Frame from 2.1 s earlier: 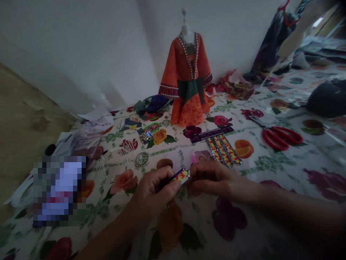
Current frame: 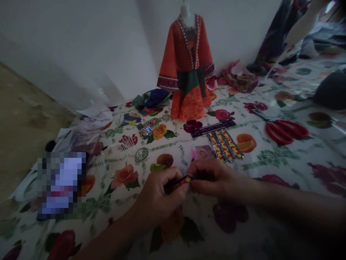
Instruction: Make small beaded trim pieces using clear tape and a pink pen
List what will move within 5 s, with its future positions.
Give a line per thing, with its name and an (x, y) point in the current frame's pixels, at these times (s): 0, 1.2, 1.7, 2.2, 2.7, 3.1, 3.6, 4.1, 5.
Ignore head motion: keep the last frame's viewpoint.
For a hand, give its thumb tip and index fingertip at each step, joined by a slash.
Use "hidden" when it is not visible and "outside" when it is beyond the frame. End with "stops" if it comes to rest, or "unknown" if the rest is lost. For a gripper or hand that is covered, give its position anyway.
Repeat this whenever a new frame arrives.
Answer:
yellow patterned beaded trim strip: (180, 182) (181, 158) (187, 165) (184, 181) (182, 180) (182, 180) (183, 178) (180, 176) (180, 174)
left hand: (187, 185)/(178, 194) (168, 169)/(168, 179) (167, 167)/(170, 161) (192, 186)/(189, 188) (194, 185)/(188, 191) (194, 184)/(190, 193) (192, 183)/(186, 191) (189, 180)/(186, 188) (189, 179)/(186, 187)
right hand: (189, 187)/(191, 187) (203, 155)/(206, 156) (199, 166)/(203, 169) (192, 188)/(196, 189) (190, 182)/(193, 184) (189, 181)/(196, 188) (188, 172)/(199, 188) (188, 173)/(197, 188) (189, 171)/(194, 186)

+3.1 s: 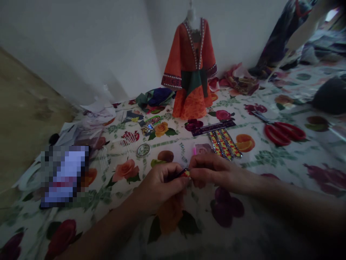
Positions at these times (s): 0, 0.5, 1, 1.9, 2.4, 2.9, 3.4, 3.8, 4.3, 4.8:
left hand: (193, 178)/(189, 187) (191, 177)/(185, 184) (189, 175)/(185, 182) (189, 173)/(185, 181) (188, 173)/(184, 181) (190, 175)/(186, 181) (188, 175)/(181, 180) (194, 179)/(186, 185) (195, 186)/(189, 191) (189, 175)/(186, 180)
right hand: (188, 174)/(195, 181) (189, 166)/(198, 181) (188, 166)/(196, 181) (189, 165)/(194, 180) (188, 165)/(194, 181) (188, 166)/(194, 182) (190, 169)/(193, 182) (189, 178)/(194, 184) (188, 181)/(195, 185) (189, 174)/(193, 185)

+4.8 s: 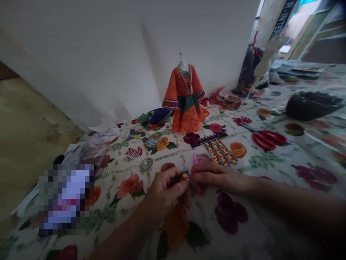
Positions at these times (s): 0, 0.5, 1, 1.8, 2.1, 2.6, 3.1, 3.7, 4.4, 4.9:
yellow patterned beaded trim strip: (183, 177) (185, 173) (188, 178) (190, 195) (189, 193) (190, 185) (188, 180) (182, 173) (188, 179) (191, 183)
left hand: (192, 180)/(190, 186) (192, 178)/(190, 179) (195, 182)/(193, 186) (191, 180)/(188, 189) (187, 177)/(186, 187) (187, 175)/(187, 180) (189, 179)/(187, 182) (166, 165)/(165, 155) (187, 182)/(190, 175) (186, 184)/(187, 187)
right hand: (192, 179)/(197, 189) (191, 178)/(194, 177) (194, 179)/(198, 179) (194, 190)/(197, 189) (194, 187)/(197, 187) (191, 189)/(195, 186) (192, 185)/(196, 187) (192, 185)/(194, 185) (192, 189)/(195, 189) (193, 184)/(194, 186)

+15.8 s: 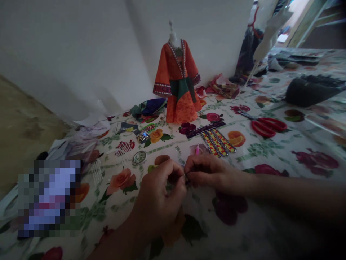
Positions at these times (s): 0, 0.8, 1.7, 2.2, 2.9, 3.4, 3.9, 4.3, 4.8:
yellow patterned beaded trim strip: (187, 178) (185, 172) (189, 138) (196, 137) (164, 172) (166, 173) (169, 171) (168, 171) (166, 169)
thin white tape backing strip: hidden (181, 169) (152, 148) (122, 140) (121, 142) (133, 145) (139, 148) (140, 148) (142, 149)
left hand: (179, 179)/(182, 183) (175, 171)/(176, 176) (141, 150)/(138, 157) (120, 142)/(118, 151) (118, 143)/(114, 151) (130, 146)/(129, 152) (135, 147)/(135, 152) (137, 148)/(136, 151) (140, 149)/(138, 153)
right hand: (187, 179)/(189, 179) (188, 170)/(187, 174) (200, 137)/(202, 135) (202, 125)/(201, 122) (170, 165)/(177, 167) (182, 166)/(186, 172) (188, 164)/(181, 160) (187, 163)/(182, 166) (183, 161)/(181, 162)

